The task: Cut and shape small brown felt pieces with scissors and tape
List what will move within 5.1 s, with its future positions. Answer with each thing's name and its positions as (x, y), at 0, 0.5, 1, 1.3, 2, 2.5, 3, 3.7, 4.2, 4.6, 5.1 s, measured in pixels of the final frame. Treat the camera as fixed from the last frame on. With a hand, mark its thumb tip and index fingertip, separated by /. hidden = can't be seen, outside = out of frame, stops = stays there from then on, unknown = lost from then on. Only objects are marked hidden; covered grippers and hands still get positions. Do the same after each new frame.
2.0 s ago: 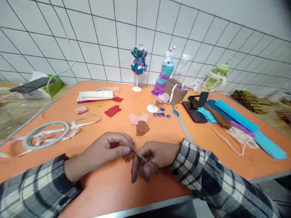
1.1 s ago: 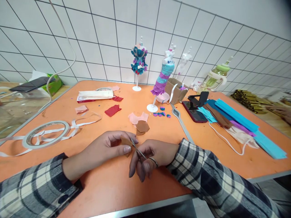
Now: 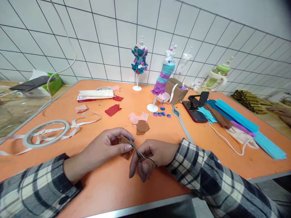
small metal scissors: (143, 156) (143, 159) (141, 152) (141, 153) (144, 158) (143, 161) (142, 161) (143, 150) (146, 135) (152, 121) (140, 140)
brown felt strip: (126, 146) (124, 147) (123, 143) (123, 141) (126, 157) (124, 162) (124, 164) (124, 157) (129, 147) (122, 148) (125, 152)
small brown felt cutout: hidden hidden hidden hidden hidden hidden hidden hidden (136, 138) (141, 124) (143, 125)
left hand: (133, 147)/(132, 142) (134, 156)/(131, 153) (133, 144)/(132, 147) (132, 144)/(131, 148) (133, 146)/(128, 153) (133, 151)/(130, 157) (134, 155)/(131, 160) (134, 145)/(135, 150) (132, 134)/(136, 137) (131, 131)/(133, 134) (133, 134)/(137, 136)
right hand: (141, 171)/(130, 178) (140, 175)/(131, 181) (139, 171)/(129, 172) (135, 171)/(131, 169) (142, 176)/(134, 177) (138, 180)/(134, 177) (137, 181)/(132, 179) (134, 166)/(136, 166) (132, 144)/(139, 141) (144, 126)/(146, 119) (127, 151)/(130, 144)

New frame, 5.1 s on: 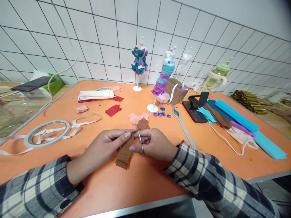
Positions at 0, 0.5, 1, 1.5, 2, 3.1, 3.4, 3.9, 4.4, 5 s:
small metal scissors: (140, 139) (152, 123) (143, 143) (142, 146) (141, 146) (143, 158) (143, 157) (145, 155) (144, 158) (143, 159)
brown felt strip: (125, 152) (135, 134) (123, 130) (126, 133) (122, 133) (126, 153) (127, 152) (129, 147) (124, 159) (123, 157)
left hand: (133, 134)/(137, 136) (138, 147)/(139, 143) (130, 132)/(130, 131) (135, 140)/(131, 129) (133, 137)/(130, 133) (130, 144)/(130, 144) (133, 151)/(131, 150) (133, 153)/(138, 127) (133, 150)/(129, 156) (132, 152)/(127, 155)
right hand: (127, 151)/(130, 144) (138, 127)/(144, 127) (131, 158)/(138, 158) (132, 164)/(135, 161) (131, 163)/(132, 160) (144, 178)/(132, 179) (144, 178)/(131, 181) (143, 174)/(136, 179) (139, 184)/(135, 179) (137, 187)/(135, 174)

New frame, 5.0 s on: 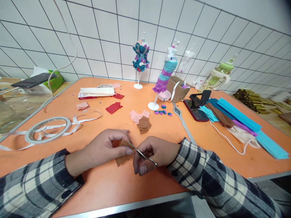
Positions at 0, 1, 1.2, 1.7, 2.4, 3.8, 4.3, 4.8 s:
small metal scissors: (144, 156) (142, 156) (143, 156) (146, 157) (145, 161) (143, 160) (148, 128) (154, 123)
brown felt strip: (124, 154) (127, 151) (126, 147) (124, 150) (125, 159) (121, 167) (127, 140) (120, 144)
small brown felt cutout: hidden hidden hidden hidden hidden hidden (137, 130) (143, 125)
left hand: (133, 150)/(128, 153) (134, 157)/(135, 140) (131, 157)/(138, 145) (134, 151)/(127, 152) (137, 162)/(125, 166) (137, 162)/(133, 164) (129, 127)/(135, 130) (127, 126)/(133, 127)
right hand: (137, 184)/(135, 171) (139, 185)/(138, 176) (137, 180)/(136, 174) (141, 177)/(135, 176) (142, 190)/(138, 182) (137, 188)/(136, 177) (136, 135)/(141, 135) (141, 125)/(142, 124)

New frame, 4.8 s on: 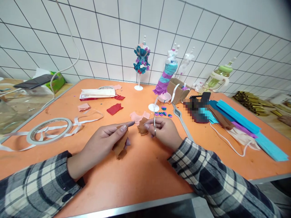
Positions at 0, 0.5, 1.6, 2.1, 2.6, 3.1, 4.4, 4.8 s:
small metal scissors: (155, 124) (149, 129) (145, 150) (143, 151) (144, 156) (144, 157) (145, 160) (144, 162)
brown felt strip: (121, 145) (133, 139) (127, 138) (125, 138) (123, 150) (123, 150) (122, 157) (123, 158)
left hand: (128, 127)/(134, 128) (140, 146)/(142, 134) (134, 139)/(135, 134) (132, 141)/(135, 121) (134, 148)/(129, 151) (135, 152)/(125, 153) (135, 155)/(130, 158) (137, 157)/(129, 160)
right hand: (141, 126)/(142, 126) (134, 134)/(142, 134) (134, 167)/(139, 162) (134, 170)/(136, 167) (138, 182)/(138, 174) (141, 181)/(137, 174) (146, 195)/(137, 182) (142, 192)/(137, 179)

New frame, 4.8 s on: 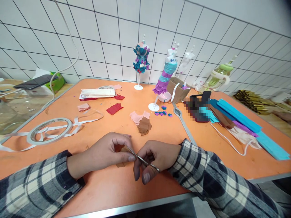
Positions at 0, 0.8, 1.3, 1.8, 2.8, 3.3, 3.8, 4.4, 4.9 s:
small metal scissors: (145, 162) (143, 161) (142, 160) (141, 159) (148, 129) (156, 116) (161, 118) (159, 121) (158, 124)
brown felt strip: (123, 158) (122, 163) (121, 166) (121, 166) (130, 142) hidden hidden (72, 110) (72, 110)
small brown felt cutout: hidden hidden hidden hidden (139, 132) (145, 125) (143, 114) stops
left hand: (137, 157)/(129, 160) (138, 160)/(128, 162) (137, 161)/(128, 163) (137, 162)/(129, 164) (132, 130)/(138, 126) (123, 139)/(127, 141) (95, 108)/(104, 104) (142, 132)/(144, 123) (161, 139)/(165, 138)
right hand: (143, 192)/(137, 179) (139, 188)/(141, 178) (138, 187)/(141, 177) (137, 184)/(141, 176) (135, 136)/(141, 136) (148, 122)/(149, 117) (157, 124)/(161, 118) (154, 131)/(163, 127) (161, 132)/(161, 132)

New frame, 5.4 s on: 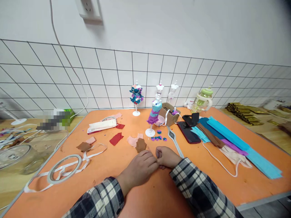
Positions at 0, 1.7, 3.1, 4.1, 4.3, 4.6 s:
white tape roll: (65, 169) hidden (117, 156) (99, 148) (100, 148) (103, 148)
white tape backing strip: (85, 158) hidden (121, 179) (173, 109) (171, 110) (169, 111)
right hand: (157, 164)/(157, 159) (134, 163)/(135, 151) (121, 198)/(121, 204) (176, 102)/(174, 101) unknown

